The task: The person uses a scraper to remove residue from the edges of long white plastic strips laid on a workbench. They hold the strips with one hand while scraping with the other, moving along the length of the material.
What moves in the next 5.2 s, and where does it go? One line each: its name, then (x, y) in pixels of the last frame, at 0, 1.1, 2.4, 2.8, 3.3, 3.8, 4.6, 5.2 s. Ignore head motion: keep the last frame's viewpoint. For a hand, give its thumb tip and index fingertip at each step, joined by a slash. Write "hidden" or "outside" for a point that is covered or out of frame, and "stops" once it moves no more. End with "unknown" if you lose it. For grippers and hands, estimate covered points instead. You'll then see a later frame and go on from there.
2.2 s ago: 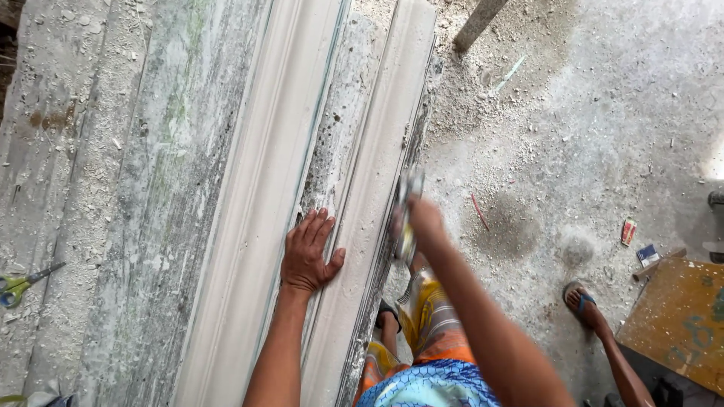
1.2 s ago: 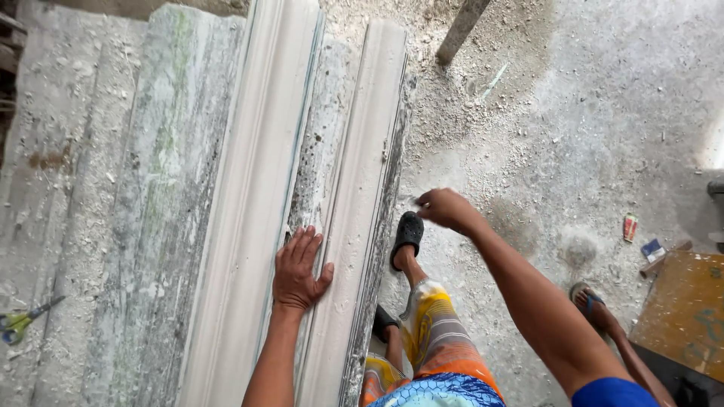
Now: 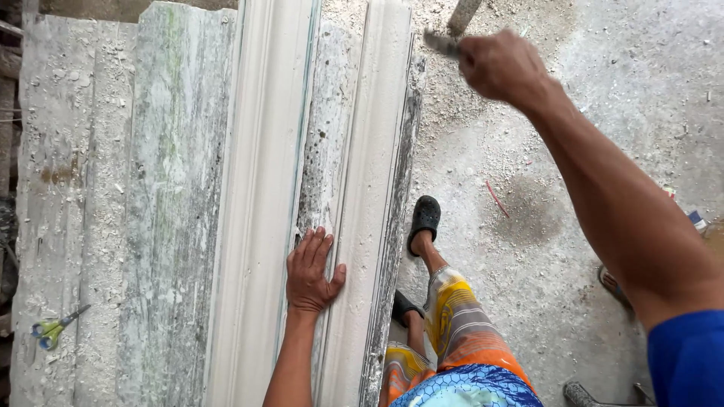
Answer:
metal scraper with black and yellow handle: (450, 47) (412, 136) (423, 176) (461, 172) (431, 266) (427, 215) (431, 231) (380, 257)
left hand: (341, 262)/(329, 235) (341, 264)/(328, 236) (337, 262)/(325, 234) (344, 261)/(327, 234) (381, 244)/(354, 214) (372, 260)/(335, 236) (385, 282)/(339, 245) (364, 276)/(343, 245)
right hand: (469, 56)/(465, 65) (408, 103)/(404, 121) (422, 177)/(413, 179) (442, 148)/(443, 159) (407, 224)/(395, 225) (418, 217)/(437, 209) (428, 237)/(422, 212) (371, 259)/(380, 245)

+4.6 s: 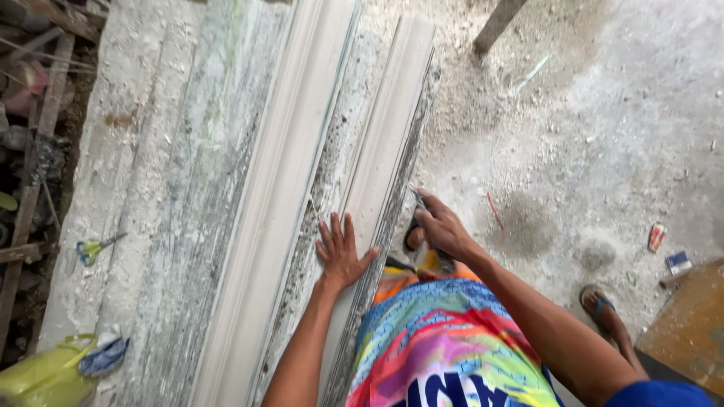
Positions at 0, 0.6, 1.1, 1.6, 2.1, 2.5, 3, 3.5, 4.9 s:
metal scraper with black and yellow handle: (423, 208) (377, 226) (395, 167) (379, 217) (402, 150) (424, 99) (421, 101) (433, 71) (398, 157)
left hand: (378, 250)/(344, 213) (362, 240)/(348, 213) (359, 238)/(348, 213) (360, 237)/(347, 213) (369, 239)/(349, 213) (377, 232)/(360, 203) (373, 228)/(360, 199) stops
right hand: (419, 212)/(418, 192) (369, 225)/(379, 217) (390, 156)/(386, 166) (375, 210)/(371, 216) (398, 137)/(391, 148) (422, 70)/(417, 86) (421, 71)/(416, 81) (434, 35)/(427, 51) (391, 157)/(394, 160)

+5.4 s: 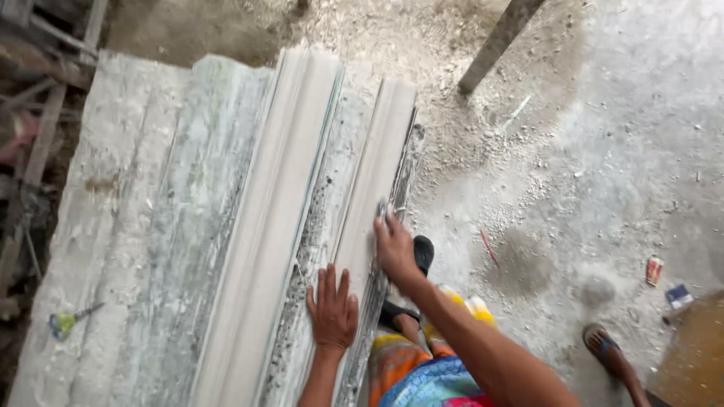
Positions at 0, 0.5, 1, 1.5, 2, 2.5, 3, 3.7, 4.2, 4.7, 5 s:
metal scraper with black and yellow handle: (384, 217) (386, 211) (383, 224) (382, 222) (393, 192) (396, 168) (402, 206) (406, 187) (473, 158) (448, 189) (432, 219)
left hand: (356, 301)/(348, 274) (355, 295)/(345, 267) (354, 289)/(346, 266) (364, 233)/(357, 209) stops
right hand: (377, 221)/(383, 214) (380, 218)/(381, 216) (378, 228)/(382, 221) (380, 225)/(387, 213) (385, 193)/(402, 175) (393, 170)/(405, 160) (415, 188)/(402, 197) (420, 165)/(407, 172) (463, 120)/(458, 135) (446, 201)/(447, 196) (426, 212)/(419, 222)

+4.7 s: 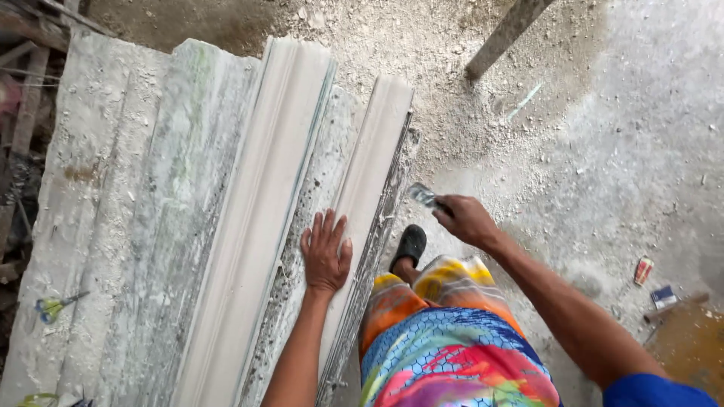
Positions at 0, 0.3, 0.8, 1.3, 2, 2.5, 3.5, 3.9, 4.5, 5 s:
metal scraper with black and yellow handle: (437, 203) (419, 231) (409, 253) (410, 234) (405, 235) (429, 183) (423, 151) (437, 129) (475, 140) (415, 229)
right hand: (434, 216)/(436, 210) (414, 224)/(406, 233) (421, 255)/(415, 248) (420, 242)/(412, 234) (381, 266)/(371, 259) (407, 196)/(396, 192) (416, 170)/(397, 174) (430, 150)/(409, 155) (445, 153)/(432, 155) (394, 252)/(382, 247)

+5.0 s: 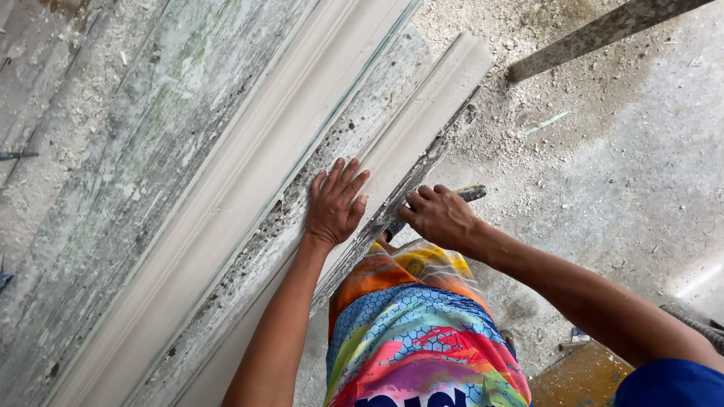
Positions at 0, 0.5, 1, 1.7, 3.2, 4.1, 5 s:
metal scraper with black and yellow handle: (441, 203) (450, 185) (512, 115) (488, 153) (481, 150) (539, 89) (510, 258)
left hand: (363, 197)/(366, 172) (364, 196)/(366, 172) (363, 198)/(366, 175) (364, 197)/(366, 172) (364, 196)/(367, 173) (362, 196)/(366, 172) (405, 167)/(416, 157)
right hand: (411, 219)/(399, 210) (429, 201)/(418, 190) (480, 127)/(474, 123) (467, 158)/(465, 150) (446, 156)/(451, 154) (498, 96)/(503, 97) (511, 261)/(507, 265)

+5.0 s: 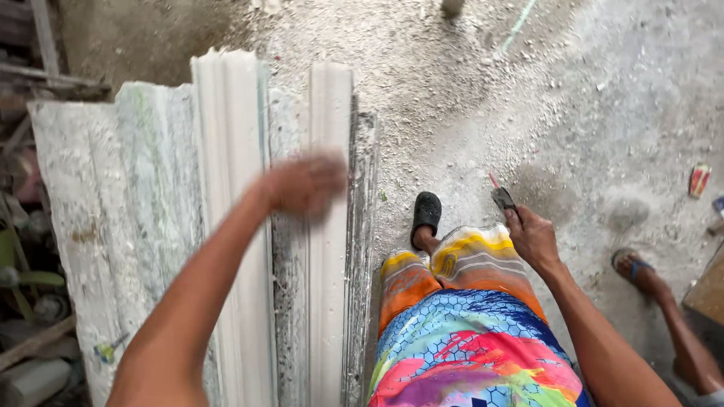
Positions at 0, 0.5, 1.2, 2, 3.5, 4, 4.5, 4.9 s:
metal scraper with black and yellow handle: (508, 209) (404, 222) (379, 191) hidden (414, 165) (413, 177) (409, 139) (420, 85)
left hand: (332, 202)/(345, 183) (314, 134)/(302, 108) (323, 219)/(303, 197) stops
right hand: (509, 212)/(512, 215) (376, 228)/(381, 228) (379, 197)/(383, 194) (391, 121)/(408, 137) (405, 144)/(399, 147) (388, 160)/(396, 174) (393, 118)/(392, 132) (418, 54)/(411, 67)

